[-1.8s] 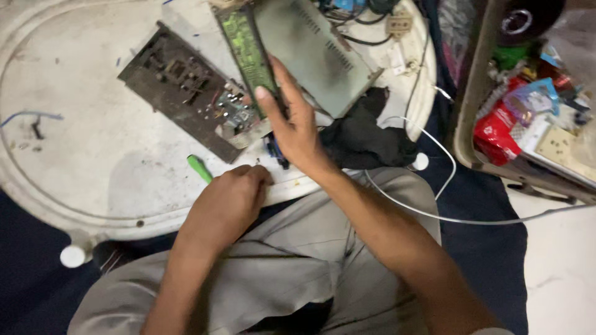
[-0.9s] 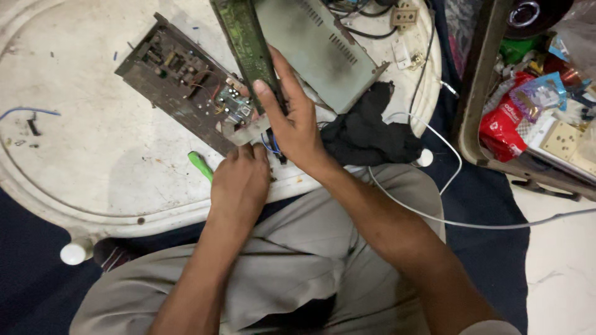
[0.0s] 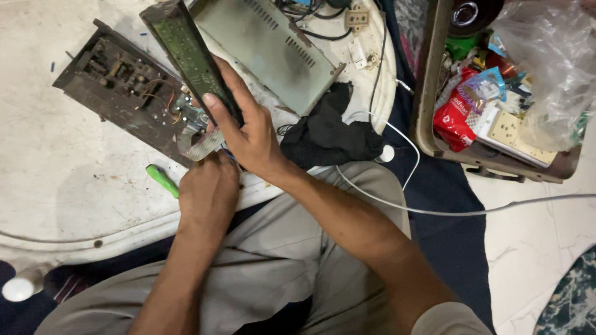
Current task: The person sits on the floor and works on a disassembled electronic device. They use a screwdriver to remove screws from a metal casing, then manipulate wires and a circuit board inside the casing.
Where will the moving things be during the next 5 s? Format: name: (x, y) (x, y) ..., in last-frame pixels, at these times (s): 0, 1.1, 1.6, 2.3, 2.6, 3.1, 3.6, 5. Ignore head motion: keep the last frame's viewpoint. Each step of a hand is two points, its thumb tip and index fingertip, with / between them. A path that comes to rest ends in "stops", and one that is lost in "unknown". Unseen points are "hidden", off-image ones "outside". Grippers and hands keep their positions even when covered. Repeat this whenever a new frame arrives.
narrow front panel with green circuit board: (196, 70) (234, 61) (230, 66) (228, 67) (219, 85) (208, 92) (201, 92) (202, 87)
left hand: (226, 166)/(221, 163) (237, 166)/(219, 162) (230, 165)/(218, 165) (232, 182)/(236, 173) (200, 138)/(196, 124) (198, 111)/(186, 97) (211, 102)/(201, 84) (215, 99)/(203, 81)
right hand: (209, 99)/(214, 58) (237, 93)/(249, 61) (235, 96)/(247, 62) (234, 96)/(242, 59) (224, 109)/(231, 68) (221, 116)/(224, 77) stops

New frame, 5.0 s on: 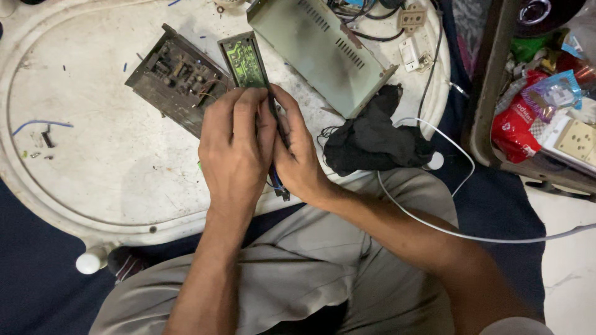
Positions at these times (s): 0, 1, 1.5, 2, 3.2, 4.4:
narrow front panel with green circuit board: (255, 95) (254, 91) (257, 90) (258, 100) (241, 95) (244, 97)
left hand: (267, 106)/(258, 89) (265, 109)/(259, 90) (263, 111)/(253, 88) (253, 108)/(245, 89) (250, 117)/(243, 84) (245, 99)/(236, 85)
right hand: (269, 127)/(272, 86) (265, 128)/(273, 87) (270, 126)/(278, 86) (269, 121)/(275, 86) (252, 132)/(261, 86) (258, 122)/(259, 82)

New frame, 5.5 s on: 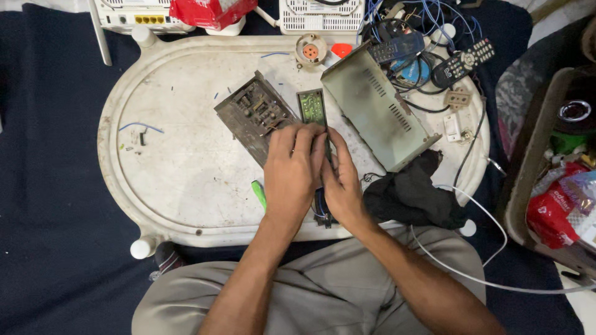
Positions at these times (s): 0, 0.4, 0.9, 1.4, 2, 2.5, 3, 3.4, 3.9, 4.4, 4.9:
narrow front panel with green circuit board: (319, 140) (328, 144) (328, 143) (329, 144) (328, 143) (333, 141) (328, 141) (324, 144) stops
left hand: (322, 140)/(318, 128) (333, 150)/(330, 133) (333, 151)/(330, 133) (332, 148)/(330, 136) (333, 148)/(331, 137) (331, 145)/(328, 132) (328, 155)/(330, 131) (330, 148)/(326, 134) stops
right hand: (320, 160)/(328, 129) (331, 165)/(338, 135) (330, 163)/(339, 133) (331, 165)/(340, 134) (329, 166)/(337, 134) (332, 161)/(338, 131) (329, 166)/(338, 134) (325, 167)/(332, 136) stops

